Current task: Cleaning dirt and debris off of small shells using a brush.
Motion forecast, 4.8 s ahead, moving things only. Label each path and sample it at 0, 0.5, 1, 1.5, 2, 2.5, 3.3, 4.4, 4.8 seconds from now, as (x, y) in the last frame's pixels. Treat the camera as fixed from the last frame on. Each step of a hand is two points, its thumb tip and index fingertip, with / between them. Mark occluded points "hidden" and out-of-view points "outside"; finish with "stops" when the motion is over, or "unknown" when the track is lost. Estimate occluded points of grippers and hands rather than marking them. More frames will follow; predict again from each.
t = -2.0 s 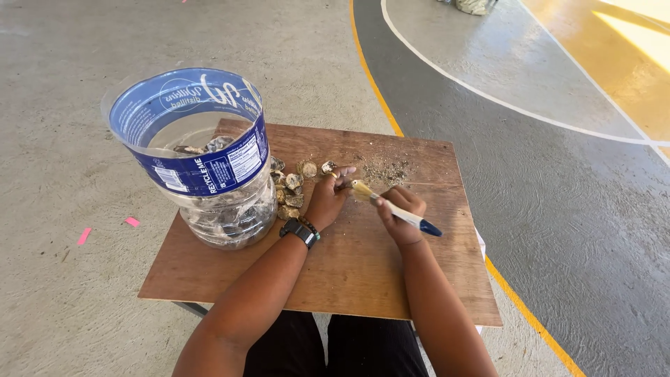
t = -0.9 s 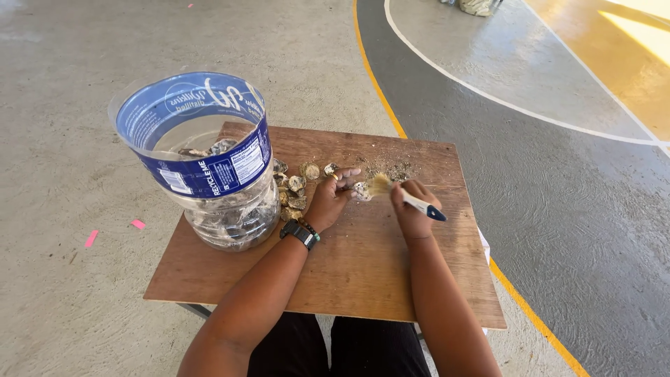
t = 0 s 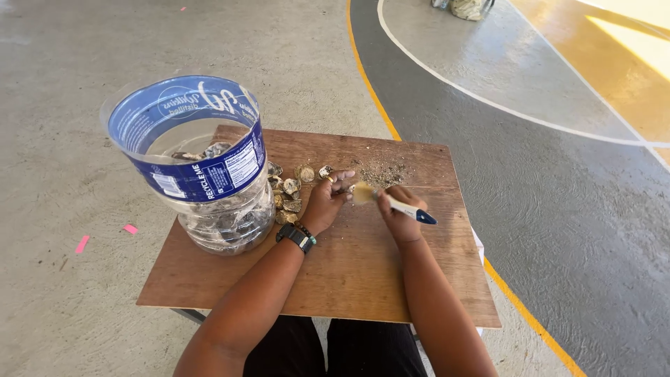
paintbrush with white and blue handle: (395, 204) (395, 203) (395, 206) (393, 208) (391, 208) (394, 207) (394, 211) (408, 200) (405, 201)
right hand: (379, 187)/(383, 197) (385, 184)/(388, 200) (376, 191)/(387, 206) (375, 194)/(384, 207) (374, 193)/(384, 206) (379, 191)/(386, 204) (376, 196)/(382, 208) (395, 183)/(401, 198) (392, 184)/(396, 197)

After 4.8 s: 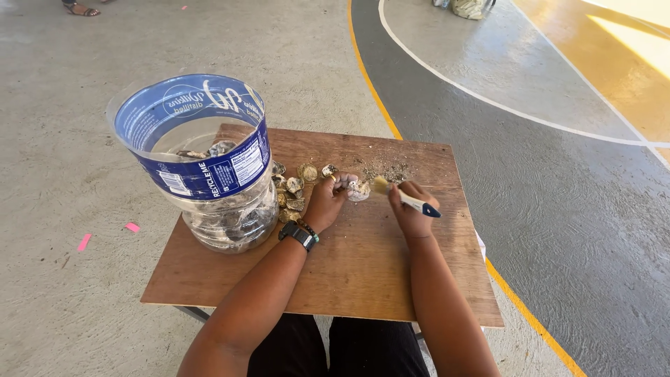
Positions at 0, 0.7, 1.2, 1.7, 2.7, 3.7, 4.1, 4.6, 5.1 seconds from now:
paintbrush with white and blue handle: (405, 198) (397, 208) (399, 208) (395, 206) (392, 208) (394, 204) (393, 208) (385, 208) (387, 208)
left hand: (353, 192)/(356, 178) (346, 191)/(350, 179) (352, 193)/(356, 183) (352, 193)/(356, 179) (351, 194)/(358, 178) (351, 191)/(356, 174) (351, 190)/(356, 172) (342, 182)/(341, 178) (346, 186)/(345, 184)
right hand: (392, 182)/(396, 195) (384, 192)/(386, 207) (384, 194)/(386, 204) (381, 192)/(384, 206) (376, 193)/(381, 205) (379, 187)/(384, 201) (375, 193)/(379, 205) (364, 196)/(375, 205) (367, 197)/(375, 205)

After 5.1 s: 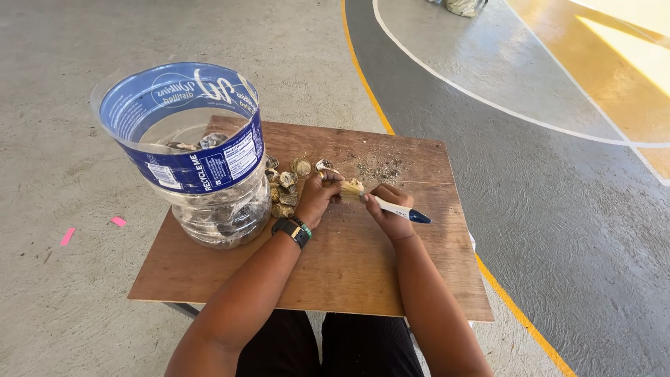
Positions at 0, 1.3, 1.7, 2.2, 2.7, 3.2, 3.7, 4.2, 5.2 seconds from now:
paintbrush with white and blue handle: (383, 204) (408, 192) (410, 191) (412, 189) (417, 190) (409, 191) (401, 198) (399, 201) (388, 201)
left hand: (342, 182)/(341, 181) (343, 184)/(341, 181) (345, 185)/(344, 182) (346, 184)/(346, 178) (349, 186)/(353, 174) (346, 182)/(351, 175) (342, 179)/(346, 187) stops
right hand: (363, 193)/(371, 202) (393, 178)/(397, 197) (395, 177)/(396, 194) (401, 176)/(403, 191) (404, 174)/(406, 193) (397, 176)/(400, 189) (386, 183)/(389, 194) (383, 186)/(388, 198) (370, 190)/(376, 201)

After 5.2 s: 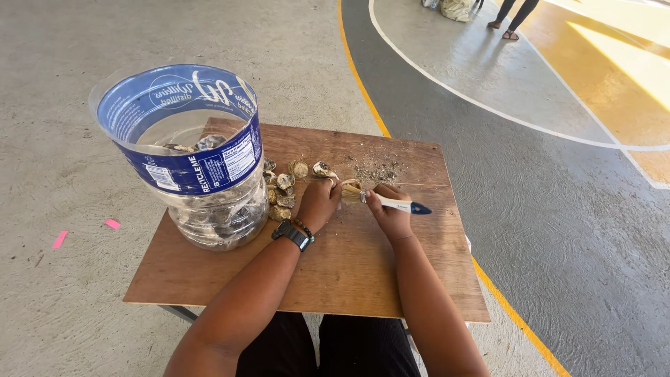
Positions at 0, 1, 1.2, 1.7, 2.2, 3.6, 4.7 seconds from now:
paintbrush with white and blue handle: (385, 201) (383, 201) (401, 196) (404, 198) (390, 205) (384, 206) (387, 197)
right hand: (367, 190)/(374, 201) (367, 188)/(374, 198) (386, 181)/(392, 198) (390, 181)/(394, 194) (375, 187)/(382, 201) (367, 192)/(374, 204) (373, 183)/(384, 198)

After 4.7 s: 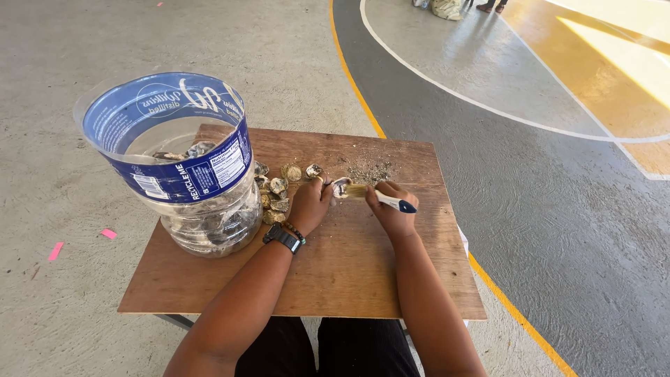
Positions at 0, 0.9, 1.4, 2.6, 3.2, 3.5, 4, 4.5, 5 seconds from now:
paintbrush with white and blue handle: (381, 198) (375, 203) (378, 203) (379, 206) (376, 206) (367, 216) (364, 219) (366, 216) (369, 215)
right hand: (367, 184)/(379, 199) (360, 190)/(369, 203) (361, 189)/(369, 201) (363, 188)/(371, 201) (361, 189)/(375, 202) (346, 203)/(363, 211) (343, 206)/(358, 213) (350, 199)/(362, 211) (352, 199)/(365, 210)

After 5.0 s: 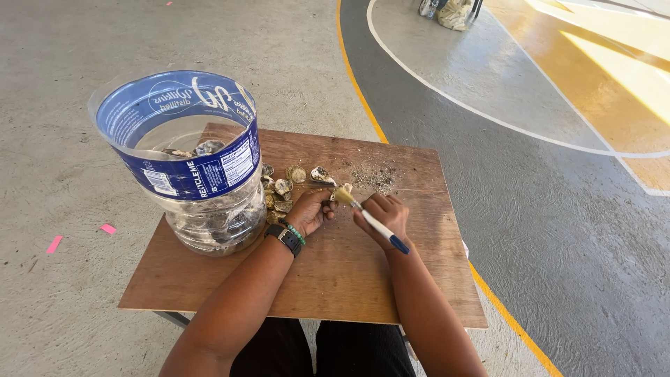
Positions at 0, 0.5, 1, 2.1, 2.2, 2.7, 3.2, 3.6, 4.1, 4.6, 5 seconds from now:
paintbrush with white and blue handle: (371, 219) (373, 215) (369, 220) (388, 207) (390, 210) (391, 210) (389, 215) (393, 209) (384, 215) (383, 216) (399, 204)
right hand: (354, 202)/(366, 214) (357, 197)/(367, 209) (355, 203)/(365, 212) (378, 186)/(384, 203) (381, 191)/(386, 206) (380, 191)/(385, 204) (375, 198)/(381, 210) (382, 189)/(387, 204) (371, 197)/(378, 211) (368, 200)/(375, 212) (387, 185)/(391, 200)

